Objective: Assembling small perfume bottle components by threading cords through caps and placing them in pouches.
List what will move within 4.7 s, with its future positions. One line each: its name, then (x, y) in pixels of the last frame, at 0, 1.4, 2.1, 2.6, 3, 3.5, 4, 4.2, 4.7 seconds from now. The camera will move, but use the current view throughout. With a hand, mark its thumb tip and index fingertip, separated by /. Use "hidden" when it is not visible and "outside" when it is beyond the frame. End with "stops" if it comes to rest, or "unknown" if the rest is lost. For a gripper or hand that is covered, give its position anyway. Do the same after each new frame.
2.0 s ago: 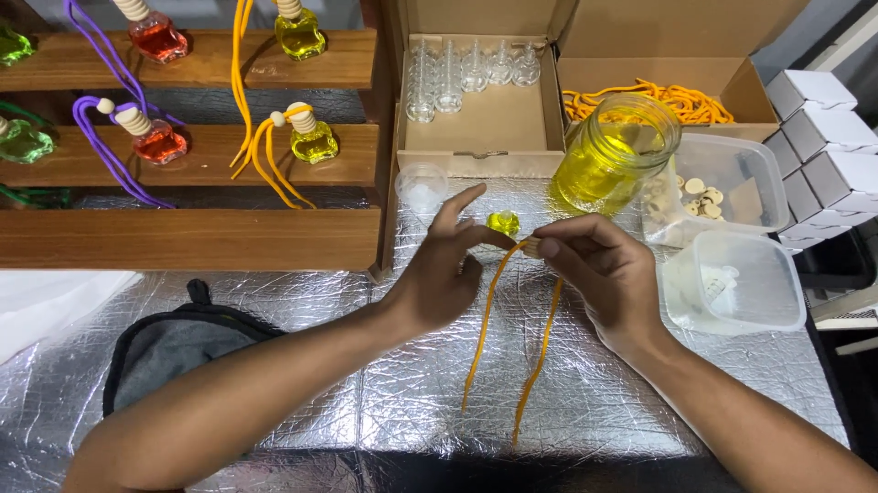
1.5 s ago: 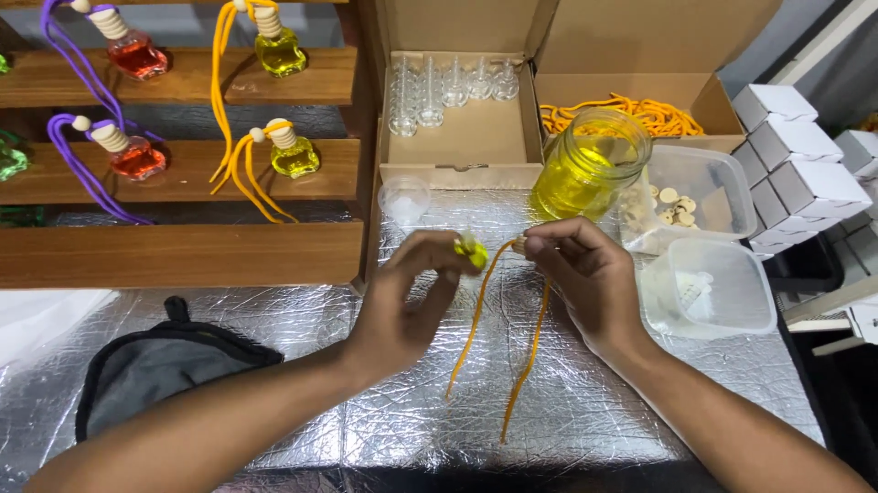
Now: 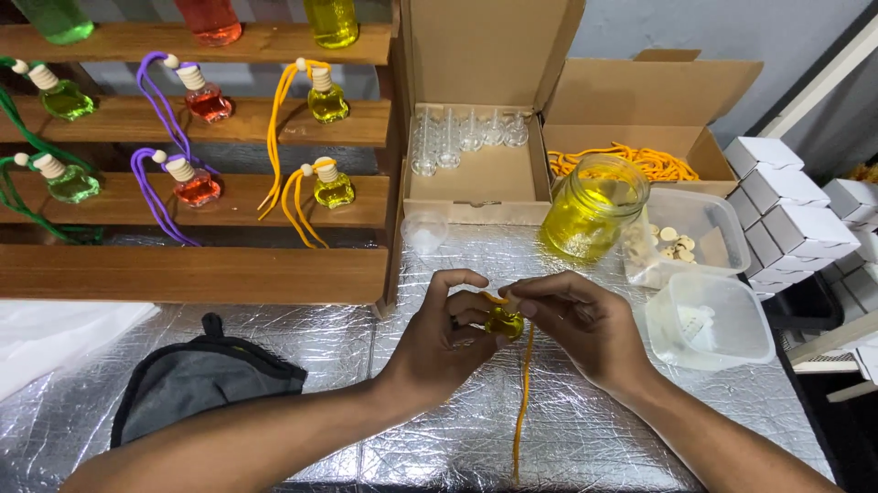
orange cord: (527, 367) (527, 390) (538, 377) (527, 375) (524, 370) (527, 369) stops
left hand: (505, 340)/(486, 290) (499, 349)/(489, 271) (502, 344)/(476, 293) (481, 320)/(475, 279) (487, 325)/(478, 282) (504, 336)/(480, 286) (508, 342)/(501, 313) (514, 348)/(501, 319) (507, 338)/(501, 307)

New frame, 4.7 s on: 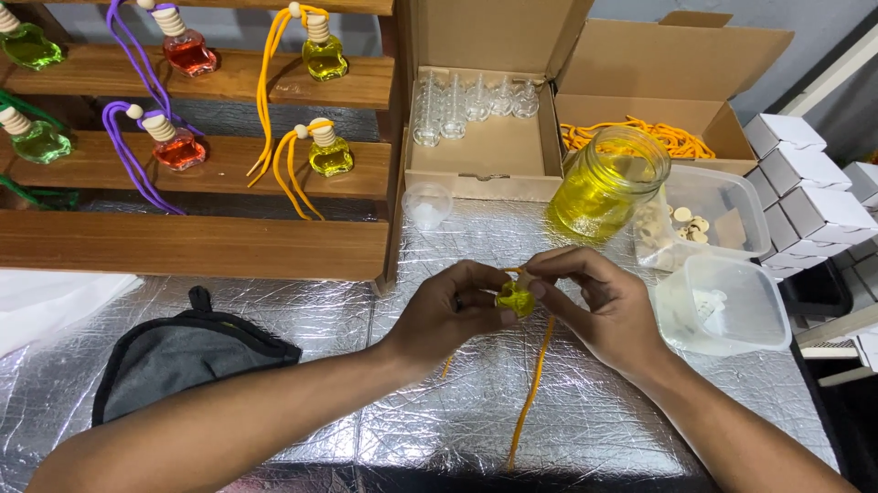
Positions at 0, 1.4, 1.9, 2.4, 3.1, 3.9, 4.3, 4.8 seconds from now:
small glass bottle of yellow perfume: (514, 299) (520, 303) (508, 304) (508, 307) (516, 315) (507, 318) (504, 319) (506, 299)
wooden bottle cap: (524, 279) (528, 281) (524, 288) (521, 291) (524, 294) (522, 301) (519, 303) (522, 287)
orange cord: (542, 353) (528, 352) (532, 357) (529, 360) (536, 365) (533, 368) (532, 368) (532, 359)
left hand: (515, 321)/(509, 287) (509, 314)/(520, 287) (520, 331)/(509, 287) (519, 323)/(520, 306) (528, 332)/(530, 314) (525, 339)/(515, 323) (520, 339)/(513, 321) (521, 320)/(518, 298)
right hand: (534, 294)/(528, 272) (541, 288)/(537, 269) (530, 303)/(533, 278) (529, 305)/(532, 270) (528, 303)/(513, 281) (521, 320)/(511, 302) (516, 319)/(508, 300) (517, 304)/(511, 284)

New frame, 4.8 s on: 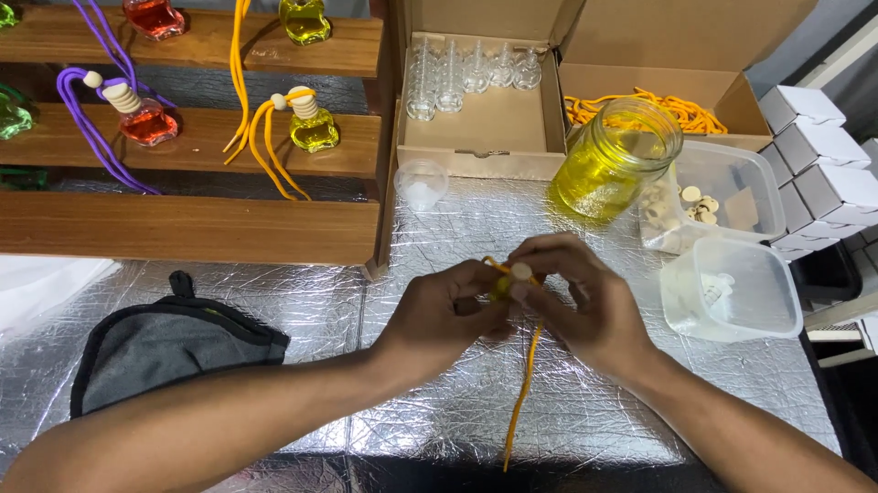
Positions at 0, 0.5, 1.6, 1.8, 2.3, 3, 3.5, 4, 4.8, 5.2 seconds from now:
small glass bottle of yellow perfume: (503, 286) (530, 252) (516, 267) stops
wooden bottle cap: (521, 274) (550, 237) (528, 255) stops
orange cord: (531, 349) (551, 304) (551, 330) (552, 330) (552, 331) (553, 288) (551, 287) (520, 282) (527, 325) (523, 327)
left hand: (519, 308)/(516, 283) (482, 275)/(497, 265) (480, 290)/(511, 293) (479, 291)/(513, 291) (472, 303)/(515, 307) (466, 318)/(483, 339) (472, 296)/(506, 303) (491, 269)/(504, 262) (506, 290)/(518, 282) (503, 288)/(517, 285)
right hand: (515, 291)/(509, 269) (541, 252)/(538, 221) (523, 275)/(514, 251) (526, 275)/(515, 250) (526, 286)/(521, 232) (521, 406)/(509, 388) (514, 385)/(529, 377) (528, 296)/(523, 285) (519, 307)/(516, 301) (525, 297)/(523, 293)

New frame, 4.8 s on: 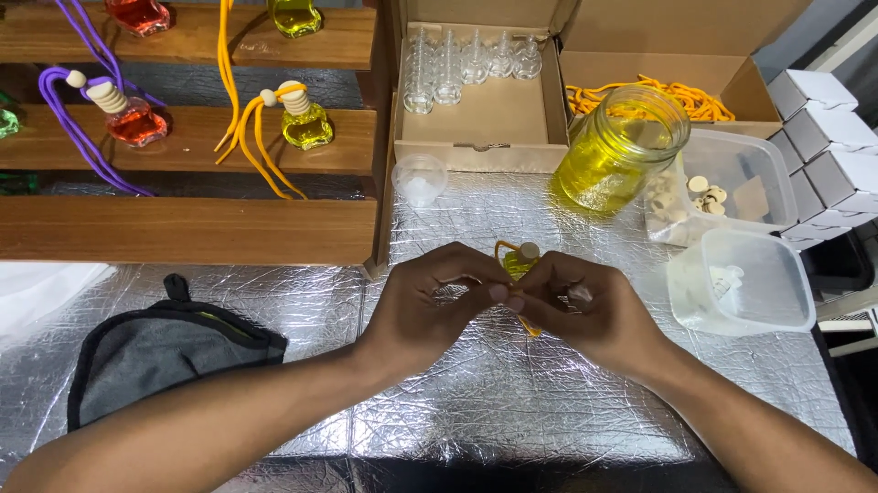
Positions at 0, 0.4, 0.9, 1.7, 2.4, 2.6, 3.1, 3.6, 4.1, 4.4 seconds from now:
orange cord: (525, 320) (522, 323) (513, 328) (504, 326) (506, 321) (505, 323) (512, 325) stops
left hand: (503, 285)/(515, 277) (500, 283)/(514, 280) (498, 288)/(511, 290) (492, 286)/(500, 290) (496, 288)/(509, 289) (497, 289)/(511, 285) (503, 294)/(515, 290) (498, 280)/(512, 277) (501, 284)/(514, 278) (503, 290)/(516, 284)
right hand: (517, 302)/(514, 296) (523, 292)/(521, 287) (516, 298)/(513, 281) (518, 295)/(511, 287) (518, 290)/(513, 282) (516, 292)/(512, 288) (528, 281)/(517, 282) (531, 282)/(514, 271) (525, 277)/(509, 267) (522, 279)/(512, 270)

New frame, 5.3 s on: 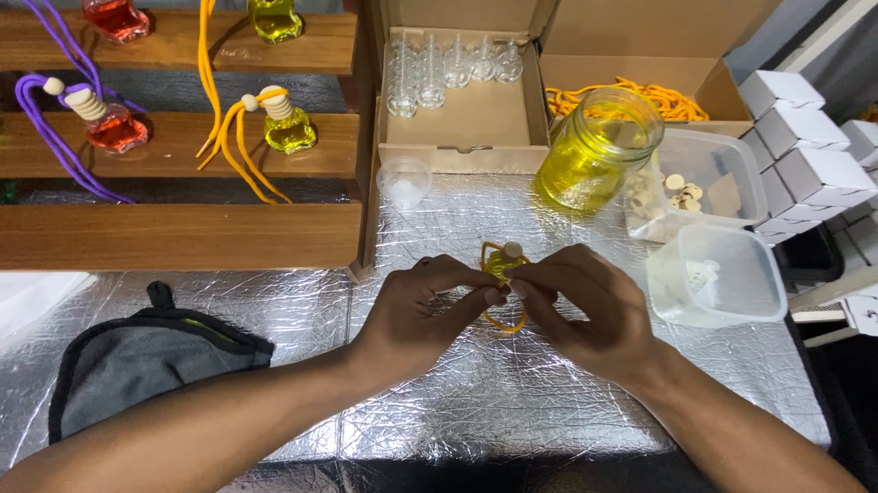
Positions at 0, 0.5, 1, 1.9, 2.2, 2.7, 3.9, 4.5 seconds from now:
small wooden bead: hidden hidden hidden hidden hidden hidden (524, 265) (510, 281)
left hand: (492, 292)/(505, 284) (491, 291)/(501, 282) (489, 292)/(499, 282) (487, 294)/(496, 300) (487, 293)/(499, 290) (486, 286)/(498, 285) (495, 298)/(510, 295) (493, 303)/(503, 300)
right hand: (519, 277)/(514, 275) (751, 143)/(746, 136) (668, 191)/(668, 202) (659, 204)/(644, 202) (691, 156)/(697, 155) (609, 251)/(605, 224) (531, 277)/(520, 256) (519, 292)/(510, 267)

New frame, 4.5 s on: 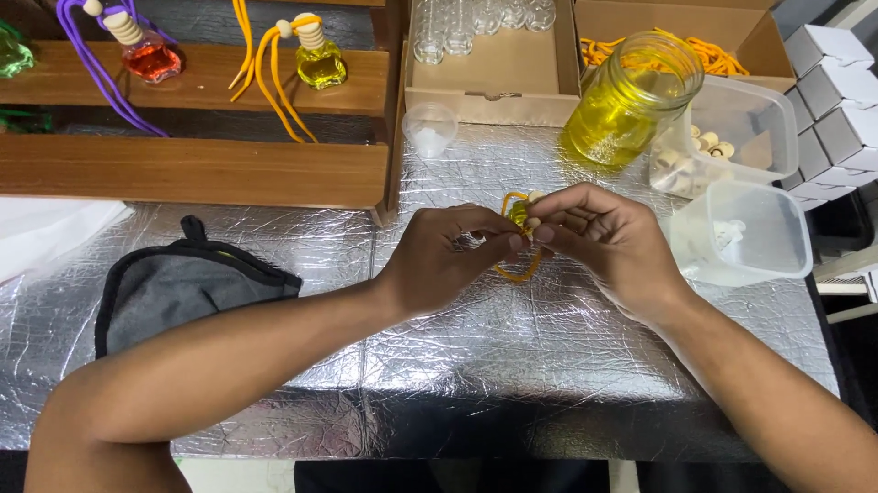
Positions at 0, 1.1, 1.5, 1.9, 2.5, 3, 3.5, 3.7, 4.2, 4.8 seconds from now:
orange cord: (519, 275) (513, 273) (514, 271) (512, 271) (524, 266) (541, 238) (568, 203) (589, 193) (616, 189) (544, 245)
small wooden bead: (532, 223) (522, 232) (522, 228) (517, 230) (529, 232) (529, 232) (527, 213) (524, 209) (526, 207) (519, 208)
left hand: (516, 239)/(525, 239) (507, 241)/(522, 240) (504, 236)/(522, 231) (503, 236)/(521, 222) (516, 242)/(533, 231) (522, 244)/(536, 232) (523, 226)/(533, 210) (520, 224)/(530, 207) (519, 221)/(531, 201) (517, 221)/(528, 199)
right hand: (540, 234)/(532, 210) (528, 243)/(520, 222) (532, 236)/(527, 216) (529, 239)/(523, 223) (537, 229)/(534, 223) (573, 207)/(569, 210) (633, 180)/(634, 186) (695, 164)/(693, 172) (737, 162)/(730, 170) (542, 225)/(538, 191)

